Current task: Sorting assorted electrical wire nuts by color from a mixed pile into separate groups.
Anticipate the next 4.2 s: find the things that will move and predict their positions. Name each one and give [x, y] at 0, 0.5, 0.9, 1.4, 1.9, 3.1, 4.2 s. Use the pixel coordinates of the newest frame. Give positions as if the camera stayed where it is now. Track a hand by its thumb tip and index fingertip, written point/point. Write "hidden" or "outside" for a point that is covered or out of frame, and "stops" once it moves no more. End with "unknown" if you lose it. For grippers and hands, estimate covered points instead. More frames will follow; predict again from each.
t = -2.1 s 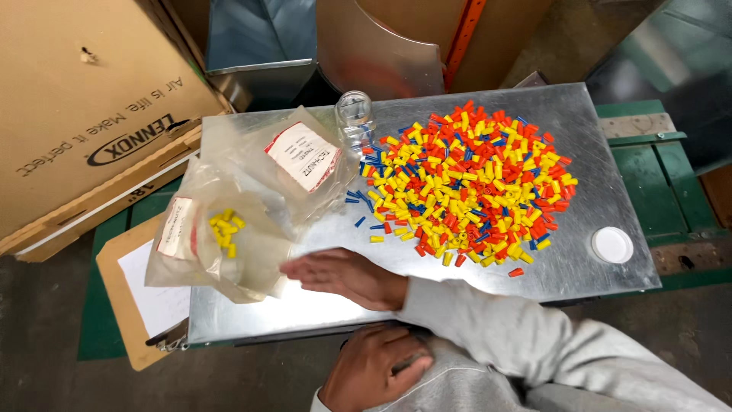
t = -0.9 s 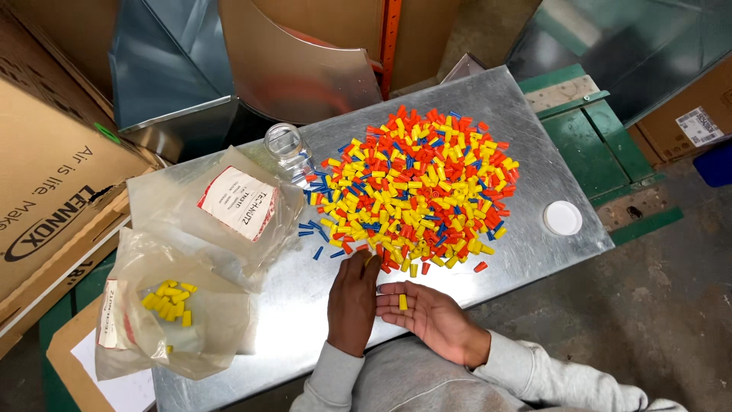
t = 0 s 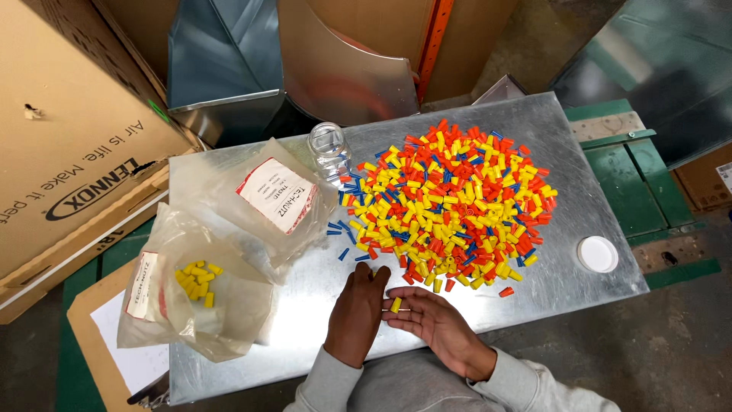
yellow wire nut: [396, 304] [387, 317] hidden hidden hidden hidden hidden
orange wire nut: hidden hidden hidden hidden hidden [359, 295] [359, 277]
left hand: [377, 301]/[383, 283] [391, 329]/[394, 291] [441, 411]/[413, 402] [390, 261]/[386, 244] [396, 278]/[397, 264] [361, 302]/[357, 295] [355, 286]/[355, 279]
right hand: [407, 300]/[389, 295] [386, 292]/[366, 295] [269, 260]/[250, 275] [433, 289]/[428, 276] [410, 283]/[402, 268] [418, 287]/[408, 273] [367, 269]/[344, 270]

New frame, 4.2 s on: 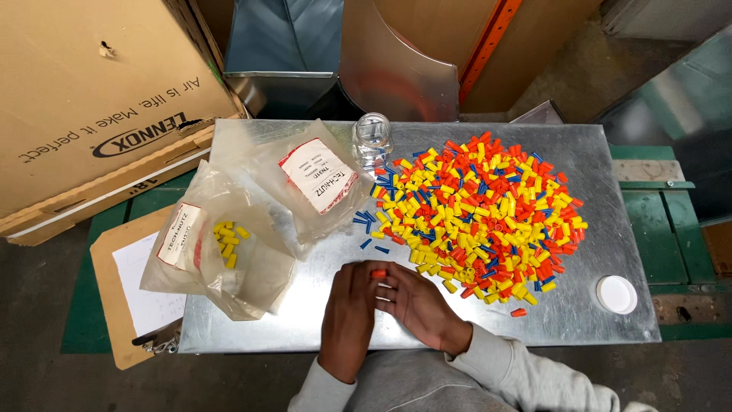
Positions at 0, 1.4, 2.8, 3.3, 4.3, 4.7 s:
orange wire nut: [379, 274] [373, 255] hidden hidden hidden hidden
small bunch of blue wire nuts: hidden hidden [462, 299] [447, 317] [429, 317] [425, 292]
left hand: [373, 281]/[375, 274] [377, 293]/[373, 268] [442, 292]/[446, 286] [374, 241]/[371, 224] [371, 293]/[374, 278] [389, 276]/[393, 253]
right hand: [389, 267]/[365, 264] [391, 249]/[368, 248] [461, 289]/[443, 277] [448, 297]/[424, 302] [435, 299]/[412, 295] [437, 272]/[415, 270]

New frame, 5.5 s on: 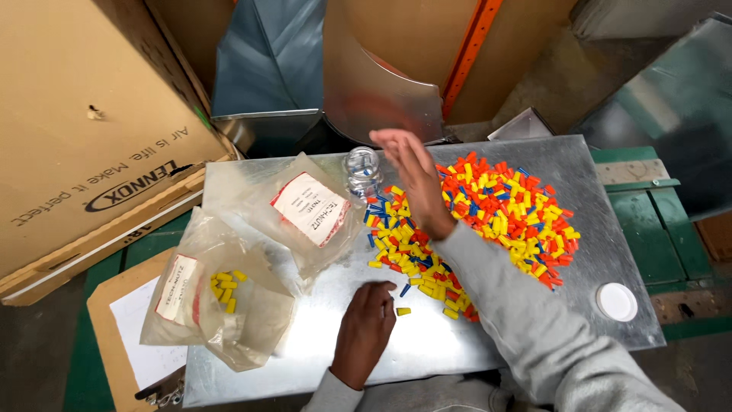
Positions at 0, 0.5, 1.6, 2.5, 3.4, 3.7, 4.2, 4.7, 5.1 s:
small bunch of yellow wire nuts: hidden hidden hidden [400, 297] [288, 358] [339, 332] [237, 315] hidden hidden
small bunch of yellow wire nuts: hidden hidden hidden [462, 279] [234, 284] [234, 284] [234, 284] hidden hidden
left hand: [386, 302]/[394, 293] [352, 152]/[360, 145] [428, 315]/[430, 302] [399, 290]/[400, 282] [281, 361]/[282, 340] [334, 348]/[327, 329] [295, 397]/[300, 386] [348, 366]/[355, 360] [286, 386]/[294, 387]
right hand: [400, 148]/[375, 141] [458, 294]/[446, 291] [442, 320]/[432, 306] [468, 280]/[470, 264] [319, 310]/[303, 297] [352, 313]/[327, 314] [307, 310]/[282, 310] [416, 326]/[393, 311] [367, 335]/[362, 321]

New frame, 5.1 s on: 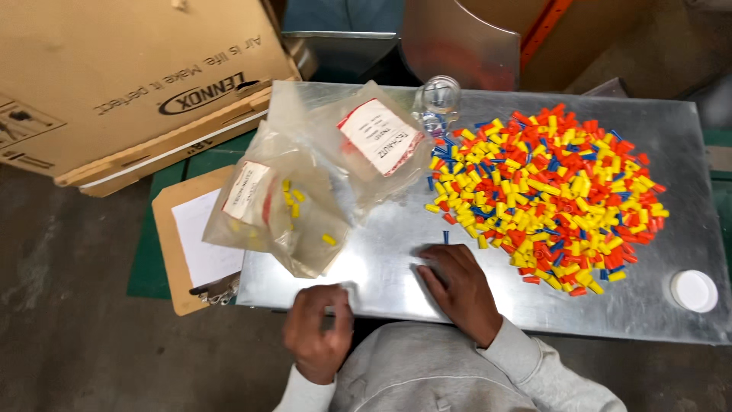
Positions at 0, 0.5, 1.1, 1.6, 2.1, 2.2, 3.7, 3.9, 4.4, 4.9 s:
clear plastic bag of yellow wire nuts: [278, 206] [280, 203] [307, 231] [314, 235] stops
yellow wire nut: [452, 256] [452, 256] [452, 256] [452, 256] [452, 256] [452, 256] [294, 238] hidden hidden hidden
left hand: [340, 295]/[347, 298] [273, 251]/[273, 268] [283, 270]/[276, 269] [403, 310]/[385, 299] [454, 261]/[466, 248] [488, 271]/[478, 250] unknown
right hand: [417, 268]/[415, 254] [329, 223]/[342, 245] [357, 260]/[366, 287] [451, 285]/[444, 274] [505, 287]/[495, 278] [511, 282]/[502, 273] [348, 249]/[318, 222] [431, 278]/[401, 254] [522, 229]/[531, 198] [517, 219]/[517, 211]

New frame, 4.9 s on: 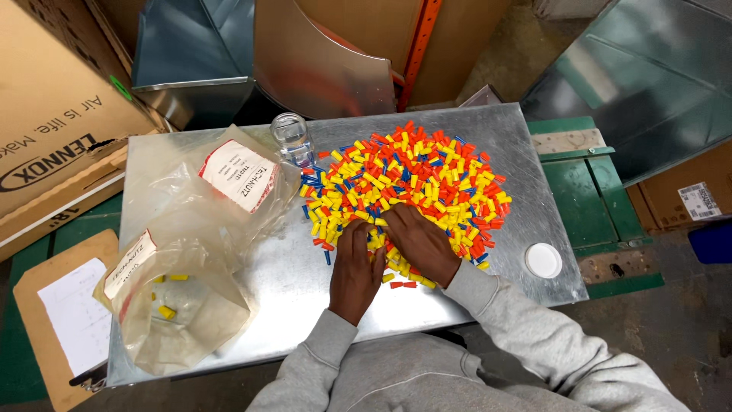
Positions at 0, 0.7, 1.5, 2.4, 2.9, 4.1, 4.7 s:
handful of yellow wire nuts: hidden [408, 206] [396, 224] [381, 227] [379, 234] [350, 275] [350, 284]
left hand: [382, 246]/[373, 227] [401, 234]/[393, 210] [390, 230]/[391, 215] [341, 262]/[337, 250] [317, 254]/[296, 236] [334, 275]/[330, 251] [308, 252]/[316, 245]
right hand: [385, 230]/[386, 222] [412, 187]/[397, 183] [403, 204]/[384, 193] [392, 207]/[376, 205] [392, 212]/[372, 210] [346, 248]/[318, 245] [348, 260]/[323, 262]

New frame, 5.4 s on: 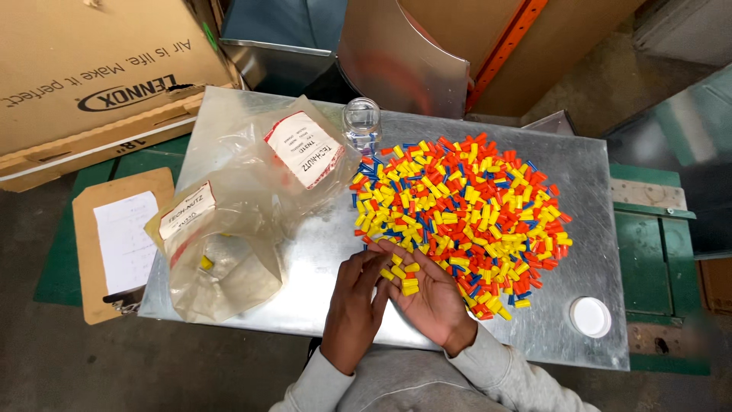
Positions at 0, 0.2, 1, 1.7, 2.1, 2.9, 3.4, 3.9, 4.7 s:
handful of yellow wire nuts: [403, 275] [402, 279] [297, 305] [274, 319] [246, 281] [229, 261] [218, 248] stops
orange wire nut: hidden hidden hidden hidden [230, 356] [362, 261] hidden hidden hidden
left hand: [388, 282]/[390, 255] [391, 284]/[388, 257] [294, 327]/[295, 304] [259, 331]/[265, 316] [230, 358]/[226, 347] [336, 265]/[327, 236] [345, 233]/[327, 200] [367, 238]/[367, 217] [380, 243]/[379, 237]
right hand: [414, 252]/[381, 242] [410, 254]/[382, 246] [295, 288]/[263, 285] [263, 298]/[234, 294] [251, 264]/[228, 266] [364, 250]/[348, 243] [375, 168]/[328, 175] [389, 287]/[374, 288] [409, 275]/[392, 269]

